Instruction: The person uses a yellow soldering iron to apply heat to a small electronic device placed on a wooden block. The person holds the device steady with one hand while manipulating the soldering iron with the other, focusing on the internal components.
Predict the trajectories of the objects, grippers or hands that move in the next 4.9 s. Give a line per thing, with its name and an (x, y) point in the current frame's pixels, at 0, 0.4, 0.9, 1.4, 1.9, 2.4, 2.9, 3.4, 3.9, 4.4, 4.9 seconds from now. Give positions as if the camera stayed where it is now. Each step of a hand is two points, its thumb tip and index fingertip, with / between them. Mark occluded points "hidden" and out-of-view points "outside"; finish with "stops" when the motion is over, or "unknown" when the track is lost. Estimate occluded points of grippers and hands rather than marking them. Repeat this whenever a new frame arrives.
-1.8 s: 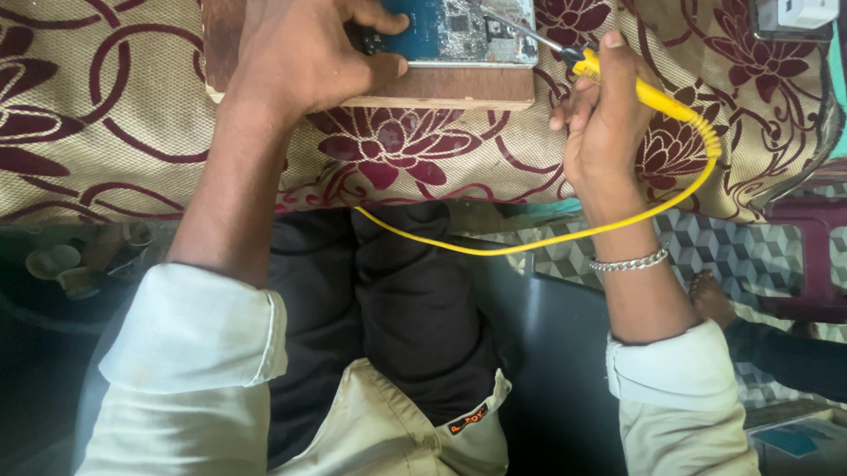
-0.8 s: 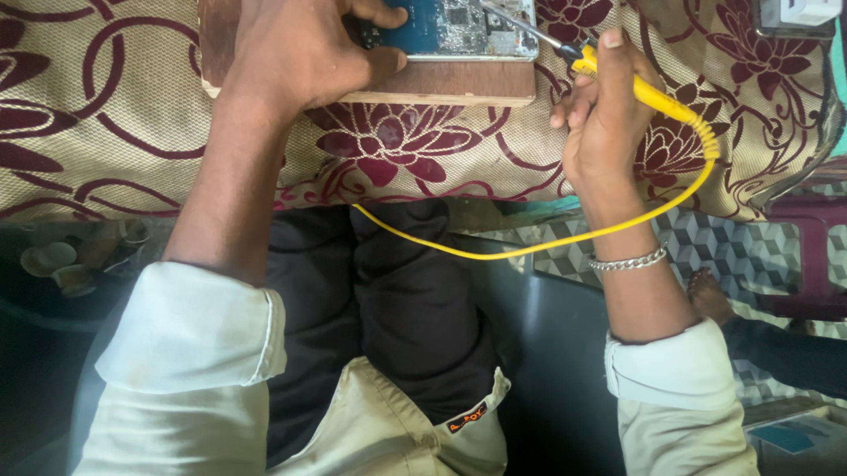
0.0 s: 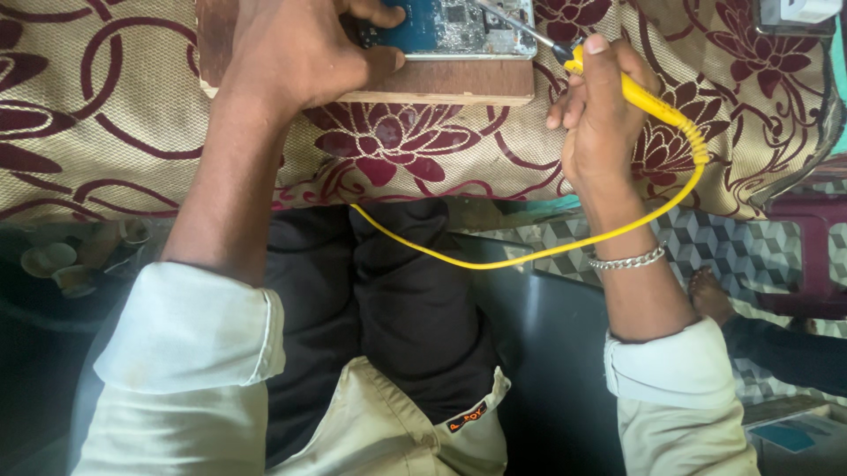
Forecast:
yellow soldering iron: (582, 63) (603, 67) (598, 69) (594, 66) stops
opened phone with exposed circuit board: (441, 24) (441, 21) (433, 9) (426, 14) (425, 14) (425, 14) (424, 16) (423, 18) (424, 17) (422, 13) (422, 8)
left hand: (388, 65)/(387, 10) (389, 65)/(387, 8) (390, 59)/outside (384, 62)/(356, 17) (382, 56)/(357, 6) (381, 52)/outside (385, 47)/outside (376, 45)/(374, 6) (370, 42)/(368, 29) (367, 42)/(366, 25) (366, 44)/(365, 36)
right hand: (602, 42)/(587, 75) (635, 41)/(613, 66) (622, 50)/(613, 55) (621, 44)/(607, 57) (628, 43)/(610, 67) (628, 44)/(611, 66) (629, 43)/(606, 59) (627, 43)/(600, 65) (622, 45)/(596, 65) (631, 44)/(606, 62) (621, 45)/(600, 63)

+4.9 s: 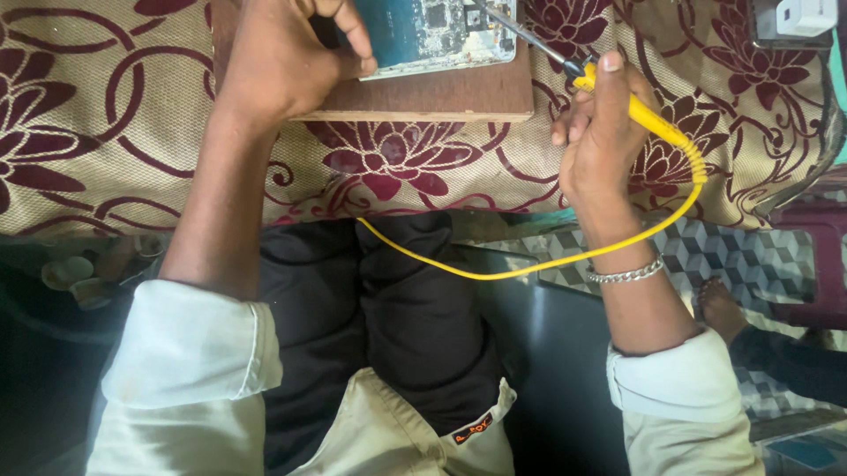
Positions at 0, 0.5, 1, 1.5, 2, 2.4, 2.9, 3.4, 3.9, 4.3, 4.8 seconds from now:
right hand: (617, 61)/(598, 78) (614, 58)/(592, 84) (598, 64)/(586, 92) (627, 62)/(600, 79) (617, 63)/(590, 85) (613, 64)/(589, 88) (594, 64)/(580, 92) (608, 62)/(588, 89) (599, 64)/(581, 92) (596, 66)/(580, 91) (604, 62)/(586, 91)

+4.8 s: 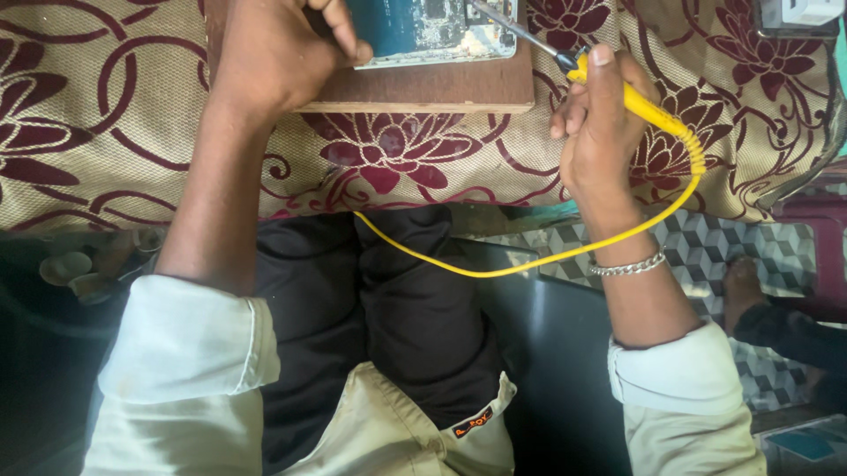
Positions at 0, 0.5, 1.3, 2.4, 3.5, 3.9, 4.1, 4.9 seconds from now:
yellow soldering iron: (584, 70) (579, 71) (577, 70) (598, 60) (569, 66) (603, 61) (600, 64) (591, 64)
right hand: (607, 51)/(589, 82) (600, 54)/(592, 88) (595, 56)/(591, 91) (620, 45)/(601, 63) (587, 55)/(581, 85) (628, 44)/(610, 64) (628, 44)/(612, 69) (619, 45)/(601, 67)

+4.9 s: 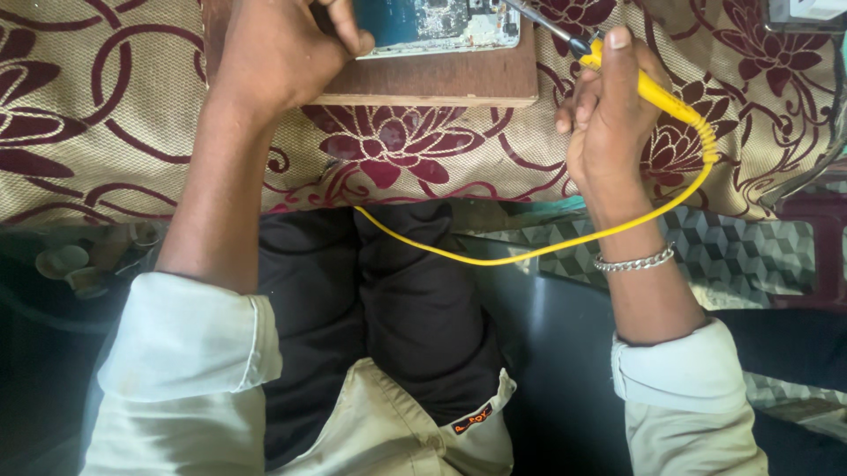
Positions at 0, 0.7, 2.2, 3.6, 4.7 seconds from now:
right hand: (624, 37)/(605, 60) (640, 49)/(607, 59) (645, 46)/(603, 65) (613, 54)/(586, 73) (645, 40)/(609, 78)

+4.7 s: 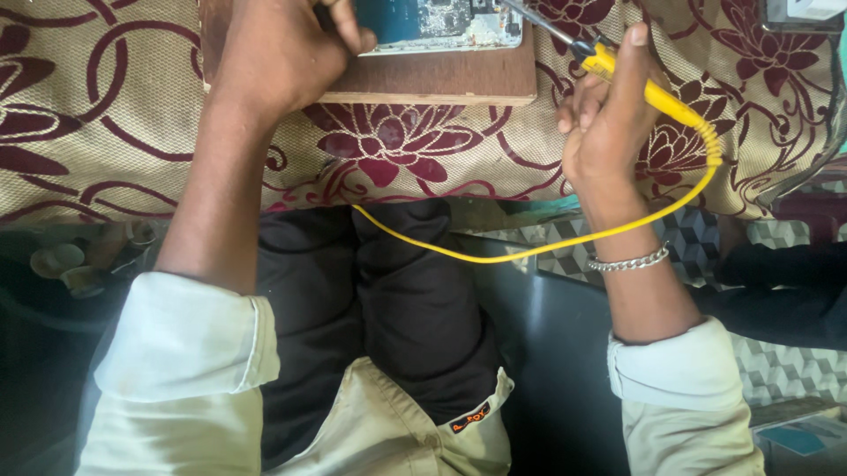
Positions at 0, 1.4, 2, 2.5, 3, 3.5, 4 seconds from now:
yellow soldering iron: (601, 61) (584, 62) (573, 57) (593, 60) (593, 66) (588, 65) (586, 57)
right hand: (646, 40)/(609, 77) (613, 43)/(595, 79) (595, 45)/(577, 70) (637, 42)/(603, 68) (627, 44)/(607, 75) (618, 44)/(602, 63) (621, 43)/(593, 68)

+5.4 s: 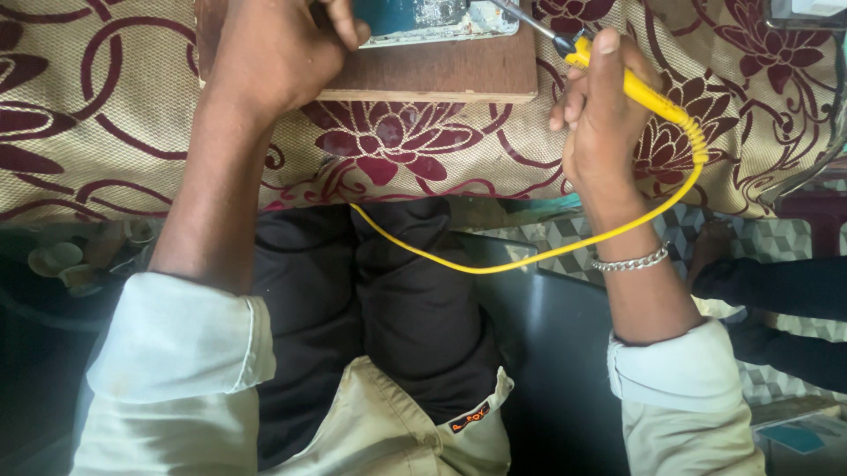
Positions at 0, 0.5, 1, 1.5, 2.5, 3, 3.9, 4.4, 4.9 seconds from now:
yellow soldering iron: (582, 54) (601, 50) (593, 58) (591, 57) (565, 54) (582, 53) (586, 56) (580, 51) (580, 50)
right hand: (617, 40)/(588, 61) (648, 40)/(604, 64) (630, 36)/(611, 62) (631, 38)/(609, 66) (573, 64)/(566, 84) (612, 62)/(588, 54) (630, 46)/(593, 71) (615, 50)/(590, 69) (615, 61)/(583, 68)

